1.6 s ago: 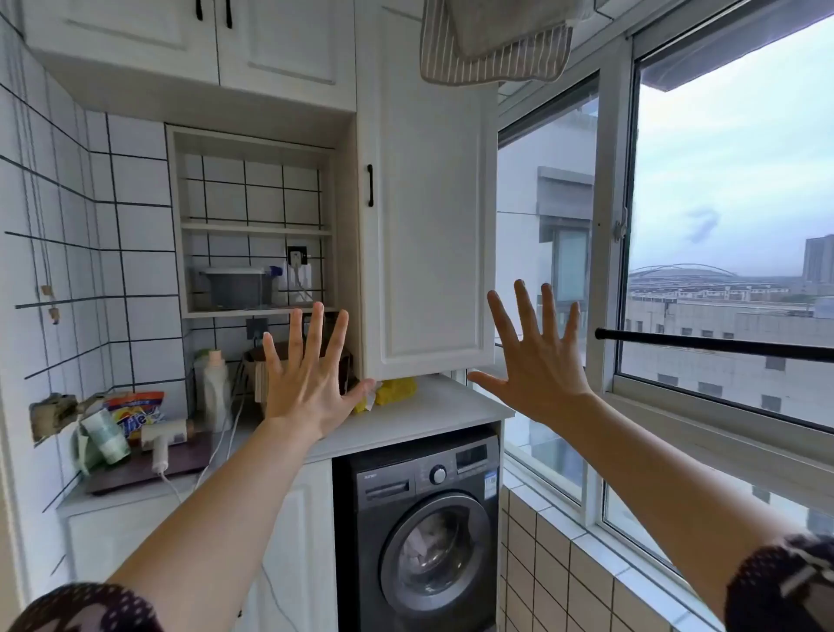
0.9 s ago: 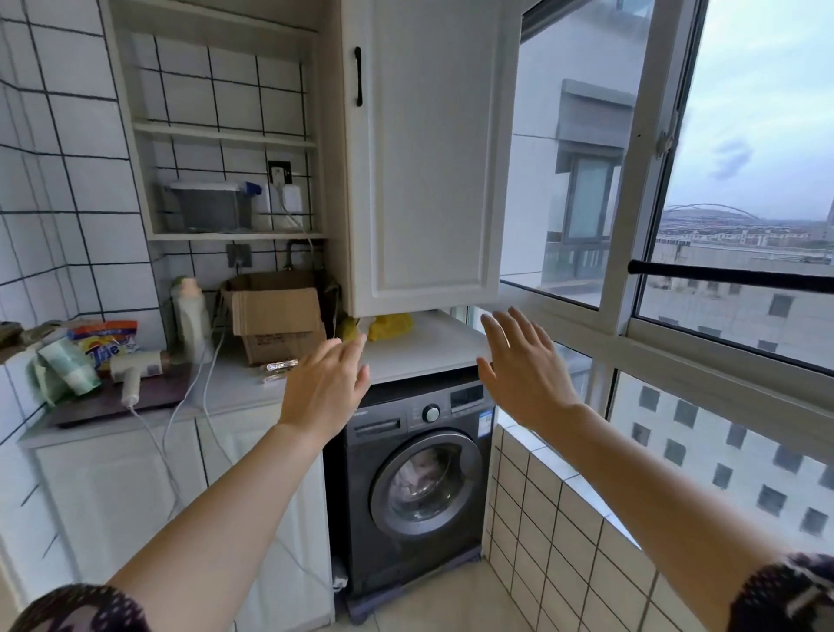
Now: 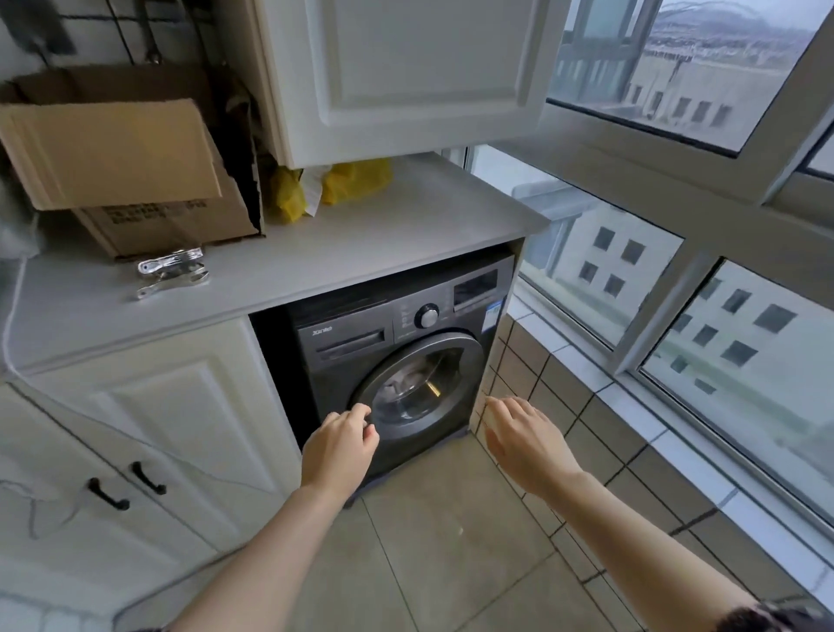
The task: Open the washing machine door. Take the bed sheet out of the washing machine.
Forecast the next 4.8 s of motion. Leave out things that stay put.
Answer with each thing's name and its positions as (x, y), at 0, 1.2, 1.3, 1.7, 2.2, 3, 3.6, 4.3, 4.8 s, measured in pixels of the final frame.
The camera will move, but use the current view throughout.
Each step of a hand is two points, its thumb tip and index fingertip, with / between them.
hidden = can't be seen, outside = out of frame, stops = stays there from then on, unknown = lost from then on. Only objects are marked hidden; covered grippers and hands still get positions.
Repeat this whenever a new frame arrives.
round washing machine door: (417, 388) (417, 388) (417, 388) (410, 387) (424, 410) (419, 458) (376, 486) (351, 509) (346, 470)
left hand: (370, 421)/(369, 409) (439, 346)/(434, 357) (438, 342)/(435, 351) (437, 344)/(437, 349) (447, 373)/(443, 377) (445, 438)/(408, 430) (375, 490)/(357, 475) (399, 450)/(393, 428) (418, 421)/(409, 407)
right hand: (486, 427)/(486, 399) (468, 337)/(462, 319) (465, 340)/(458, 320) (465, 343)/(456, 331) (482, 380)/(475, 369) (457, 475)/(451, 462) (380, 531)/(380, 511) (448, 430)/(442, 425) (433, 394)/(427, 387)

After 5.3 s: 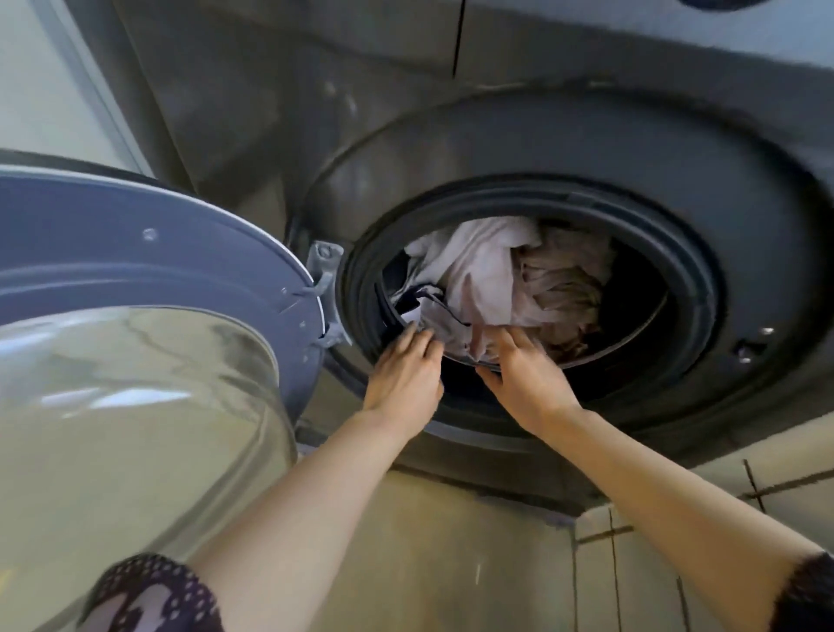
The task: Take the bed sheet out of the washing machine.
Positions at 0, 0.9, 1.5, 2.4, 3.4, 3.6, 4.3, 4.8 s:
pale pink bed sheet with navy trim: (495, 284) (492, 290) (503, 333) (479, 381) (443, 395) (438, 386) (439, 387) (449, 337)
left hand: (439, 367)/(441, 329) (448, 365)/(461, 299) (440, 444)/(447, 450) (436, 435)/(442, 436) (472, 467)/(451, 444) (476, 468)/(434, 425) (430, 468)/(399, 409) (447, 515)/(501, 407)
right hand: (481, 367)/(487, 331) (472, 358)/(461, 344) (472, 456)/(454, 368) (418, 514)/(423, 476) (455, 391)/(396, 350) (453, 401)/(408, 355) (472, 372)/(422, 353) (445, 421)/(421, 403)

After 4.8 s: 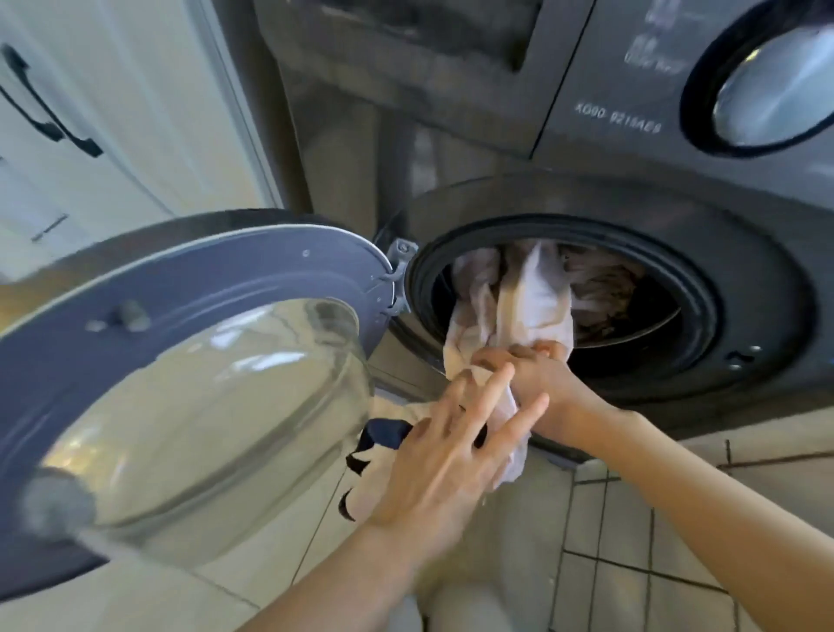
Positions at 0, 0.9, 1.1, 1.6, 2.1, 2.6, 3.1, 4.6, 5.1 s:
pale pink bed sheet with navy trim: (502, 345) (324, 435) (322, 454) (362, 448) (376, 403) (404, 370) (364, 470) (349, 382) (333, 401)
left hand: (483, 450)/(529, 388) outside unknown
right hand: (485, 387)/(468, 371) (499, 516)/(390, 302) (416, 449)/(337, 303) (512, 421)/(478, 373) (513, 435)/(421, 316) unknown

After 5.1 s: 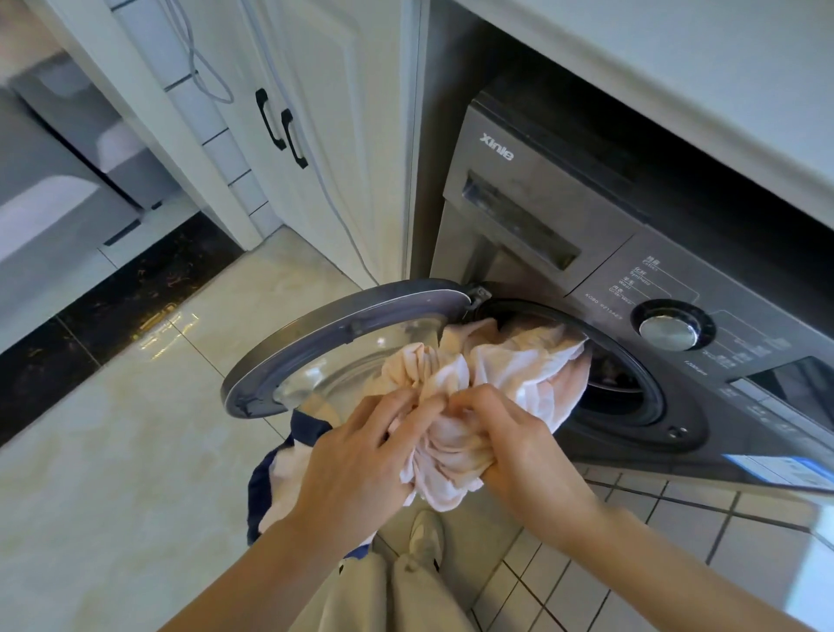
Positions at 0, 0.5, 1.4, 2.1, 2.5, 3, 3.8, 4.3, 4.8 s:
pale pink bed sheet with navy trim: (450, 410) (439, 418) (398, 404) (411, 396) (407, 407) (411, 414) (410, 417) (409, 411) (403, 411)
left hand: (418, 466)/(433, 394) (412, 463)/(416, 437) (313, 440)/(306, 408) (353, 450)/(373, 420) (380, 463)/(389, 360) (400, 452)/(403, 421) (376, 453)/(376, 436) (355, 450)/(354, 444) (342, 473)/(348, 467)
right hand: (475, 443)/(447, 404) (453, 454)/(436, 385) (484, 406)/(476, 391) (499, 405)/(458, 348) (457, 420)/(414, 372) (437, 439)/(421, 371) (486, 397)/(470, 359) (526, 367)/(528, 359) (420, 430)/(456, 330)

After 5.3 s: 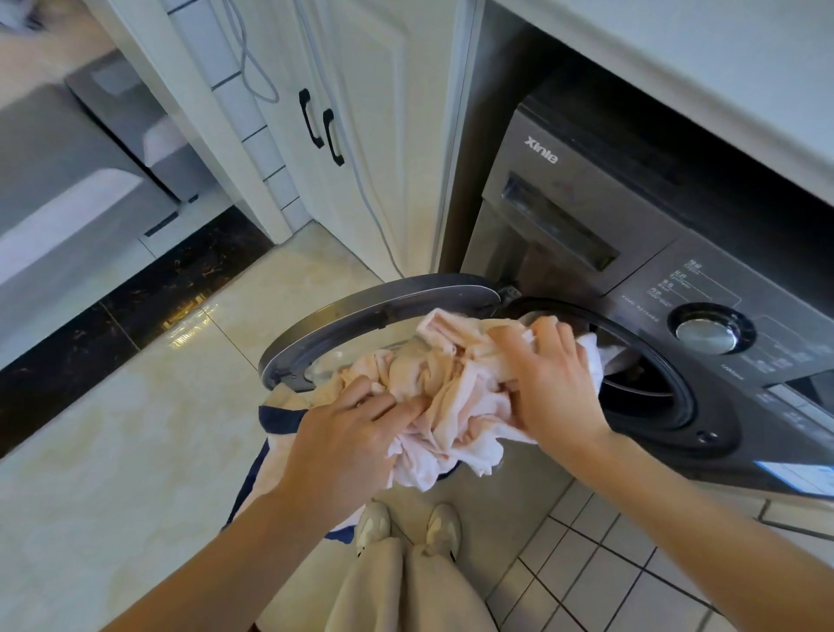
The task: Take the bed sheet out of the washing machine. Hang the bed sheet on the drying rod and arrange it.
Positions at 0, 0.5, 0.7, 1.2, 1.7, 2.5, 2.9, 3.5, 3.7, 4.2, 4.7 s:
pale pink bed sheet with navy trim: (437, 397) (441, 410) (440, 408) (440, 412) (420, 408) (428, 399) (429, 360) (235, 310) (216, 301) (97, 279) outside
left hand: (399, 446)/(414, 411) (411, 460)/(465, 380) (421, 458)/(453, 403) (397, 463)/(422, 413) (345, 452)/(364, 398) (319, 459)/(338, 393) (251, 428)/(273, 335) (97, 279)/(104, 185) (104, 265)/(117, 165) (41, 196)/(48, 105) outside
right hand: (494, 392)/(500, 335) (477, 437)/(468, 355) (469, 439)/(462, 355) (514, 399)/(480, 326) (514, 444)/(477, 396) (572, 378)/(571, 348) (590, 272)/(641, 195) (479, 249)/(545, 139) (417, 294)/(462, 101) (251, 309)/(295, 154) unknown

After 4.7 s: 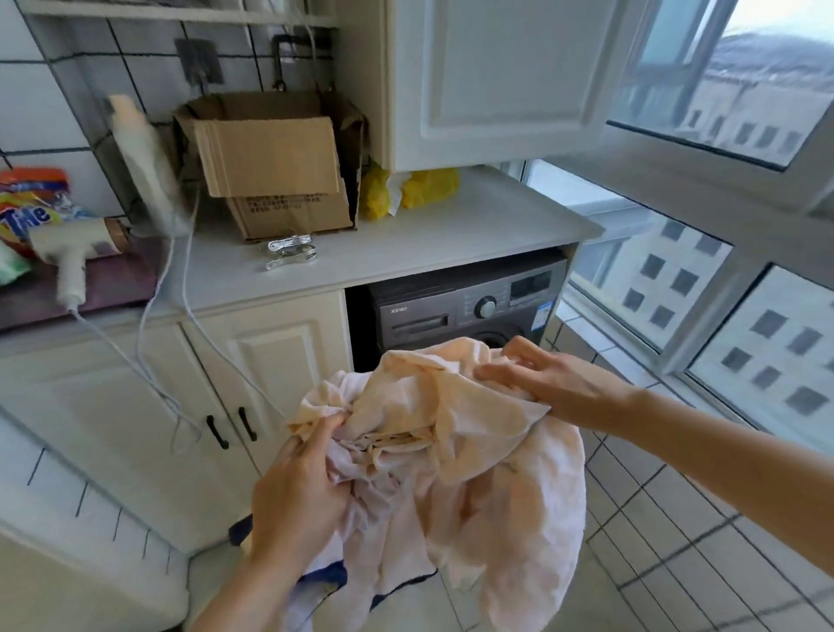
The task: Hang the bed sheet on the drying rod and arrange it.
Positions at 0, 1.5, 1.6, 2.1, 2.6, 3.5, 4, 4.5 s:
pale pink bed sheet with navy trim: (437, 463) outside outside outside hidden hidden hidden hidden
left hand: (353, 467)/(349, 414) (716, 75)/outside (754, 35)/outside outside unknown
right hand: (509, 392)/(474, 368) outside outside outside unknown

